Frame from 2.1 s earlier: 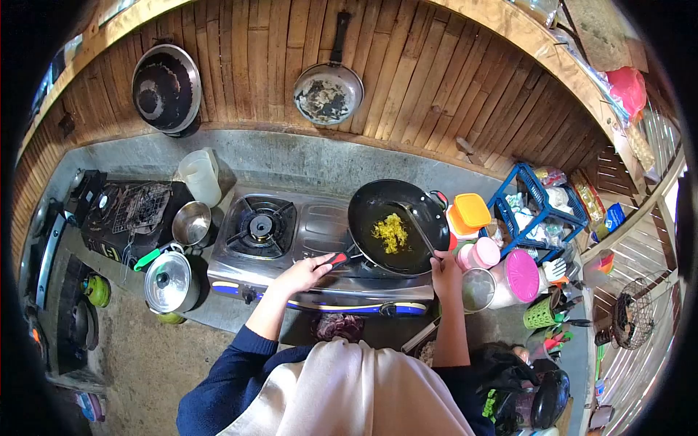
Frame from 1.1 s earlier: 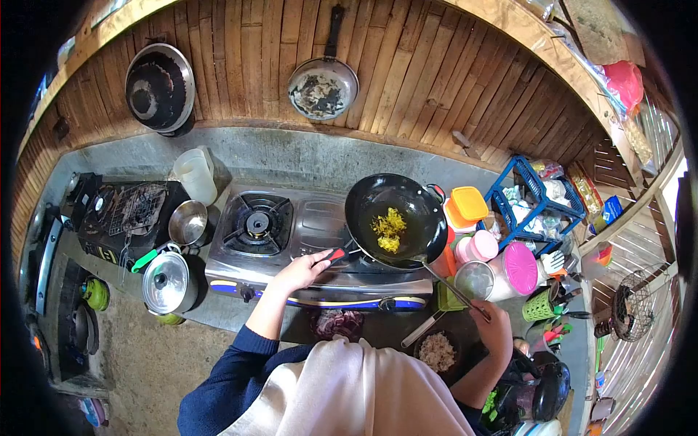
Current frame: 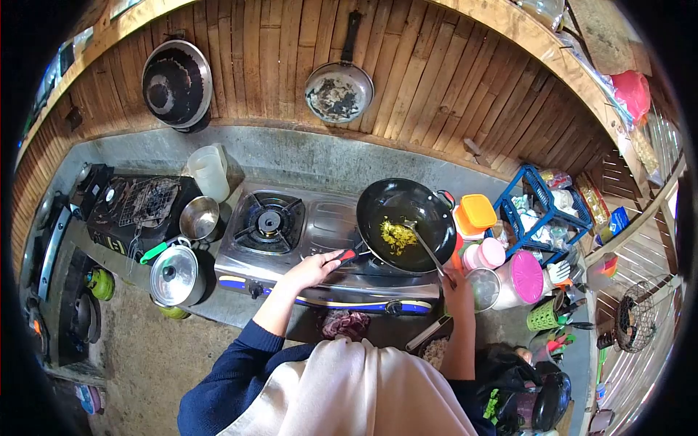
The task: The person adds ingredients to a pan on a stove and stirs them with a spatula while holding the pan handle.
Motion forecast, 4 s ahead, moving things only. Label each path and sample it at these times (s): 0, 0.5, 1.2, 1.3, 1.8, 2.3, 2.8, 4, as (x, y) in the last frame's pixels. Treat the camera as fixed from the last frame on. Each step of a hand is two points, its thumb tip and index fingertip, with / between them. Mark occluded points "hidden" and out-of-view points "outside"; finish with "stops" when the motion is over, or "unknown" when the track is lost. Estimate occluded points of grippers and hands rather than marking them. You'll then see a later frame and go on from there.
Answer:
long metal spatula: (428, 250) (453, 283) (430, 257) (426, 250) (424, 248) (449, 285) (443, 279) (441, 268)
right hand: (446, 278)/(448, 270) (478, 311)/(479, 303) (446, 290)/(449, 283) (440, 281)/(443, 274) (439, 275)/(441, 268) (471, 312)/(473, 304) (465, 306)/(467, 297) (461, 296)/(463, 290)

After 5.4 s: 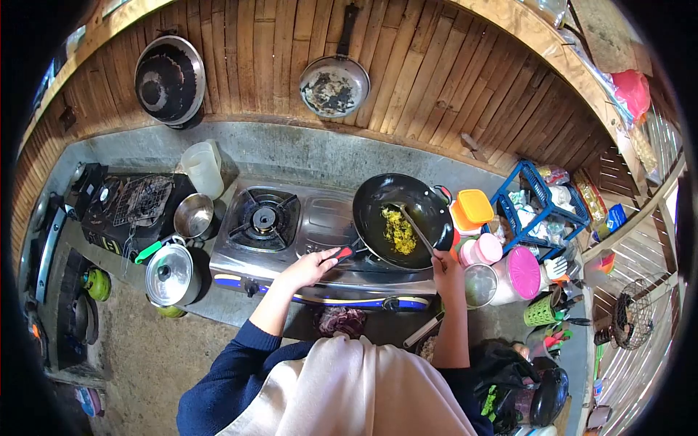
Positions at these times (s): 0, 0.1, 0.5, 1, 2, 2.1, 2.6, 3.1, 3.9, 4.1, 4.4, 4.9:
long metal spatula: (419, 231) (418, 232) (431, 256) (458, 282) (427, 231) (427, 235) (442, 268) (461, 280) (420, 233) (422, 240) (438, 262) (463, 277)
right hand: (433, 260)/(436, 254) (433, 258)/(436, 253) (451, 283)/(453, 278) (483, 306)/(484, 297) (442, 261)/(443, 253) (441, 259)/(443, 252) (464, 295)/(465, 289) (485, 307)/(485, 298) (435, 263)/(437, 256) (439, 266)/(441, 258) (460, 289)/(462, 282) (488, 304)/(489, 294)

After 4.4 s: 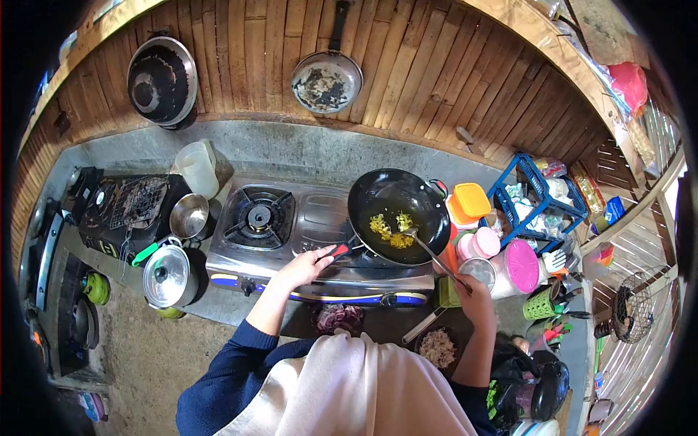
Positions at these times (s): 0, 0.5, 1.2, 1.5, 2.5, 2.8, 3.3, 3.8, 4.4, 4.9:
long metal spatula: (435, 257) (460, 272) (424, 234) (425, 222) (456, 276) (447, 277) (414, 238) (416, 235) (446, 276) (442, 279)
right hand: (458, 284)/(459, 277) (486, 299)/(487, 289) (441, 264)/(442, 256) (439, 254)/(439, 247) (482, 302)/(481, 292) (470, 302)/(471, 293) (430, 265)/(432, 256) (434, 264)/(436, 256) (475, 302)/(475, 293) (464, 306)/(466, 298)

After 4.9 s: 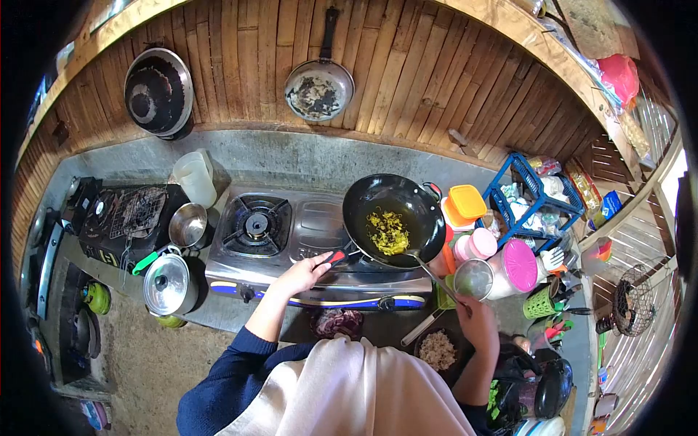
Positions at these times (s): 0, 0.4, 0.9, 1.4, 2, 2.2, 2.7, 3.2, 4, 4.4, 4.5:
long metal spatula: (437, 280) (413, 243) (415, 229) (438, 262) (450, 276) (429, 264) (414, 226) (425, 246) (438, 272) (411, 245) (411, 238)
right hand: (460, 307)/(462, 299) (431, 272)/(433, 264) (429, 252)/(432, 246) (463, 286)/(463, 280) (476, 299)/(477, 291) (454, 291)/(453, 281) (429, 255)/(431, 248) (447, 271)/(447, 264) (462, 297)/(462, 290) (427, 276)/(428, 267) (425, 269)/(427, 260)

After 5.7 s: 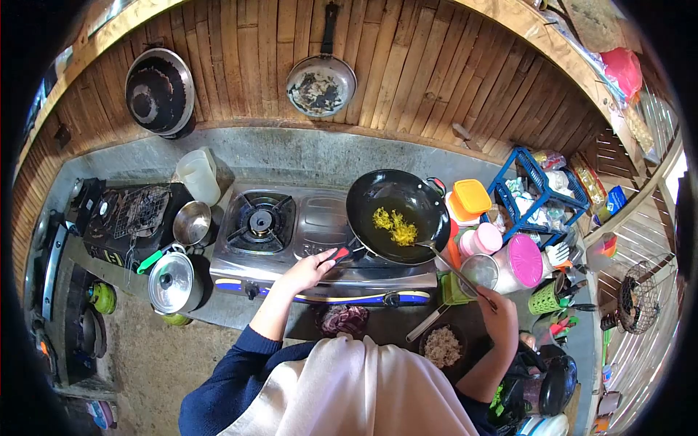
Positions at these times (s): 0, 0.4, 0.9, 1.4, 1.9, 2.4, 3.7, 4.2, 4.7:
long metal spatula: (455, 271) (444, 265) (420, 226) (419, 245) (434, 276) (450, 284) (418, 248) (446, 277) (438, 271)
left hand: (333, 263)/(336, 249) (333, 263)/(336, 250) (335, 262)/(339, 247) (334, 263)/(337, 250) (334, 264)/(337, 250) (333, 264)/(332, 255) (355, 265)/(350, 271) stops
right hand: (481, 299)/(481, 290) (467, 291)/(467, 283) (437, 257)/(438, 248) (436, 269)/(436, 261) (458, 305)/(460, 295) (473, 312)/(475, 302) (434, 281)/(437, 272) (470, 306)/(472, 297) (458, 302)/(460, 292)

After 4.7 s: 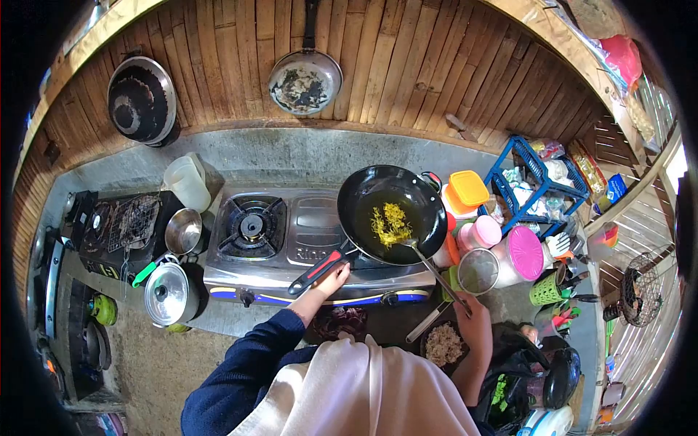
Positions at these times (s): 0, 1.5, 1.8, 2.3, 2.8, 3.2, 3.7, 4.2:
long metal spatula: (435, 272) (443, 279) (451, 281) (416, 254) (412, 239) (429, 262) (453, 279) (424, 253)
right hand: (457, 305)/(459, 294) (472, 313)/(472, 302) (476, 312)/(477, 302) (437, 289)/(439, 277) (428, 273)/(429, 263) (451, 296)/(452, 284) (476, 308)/(478, 298) (442, 284)/(444, 274)

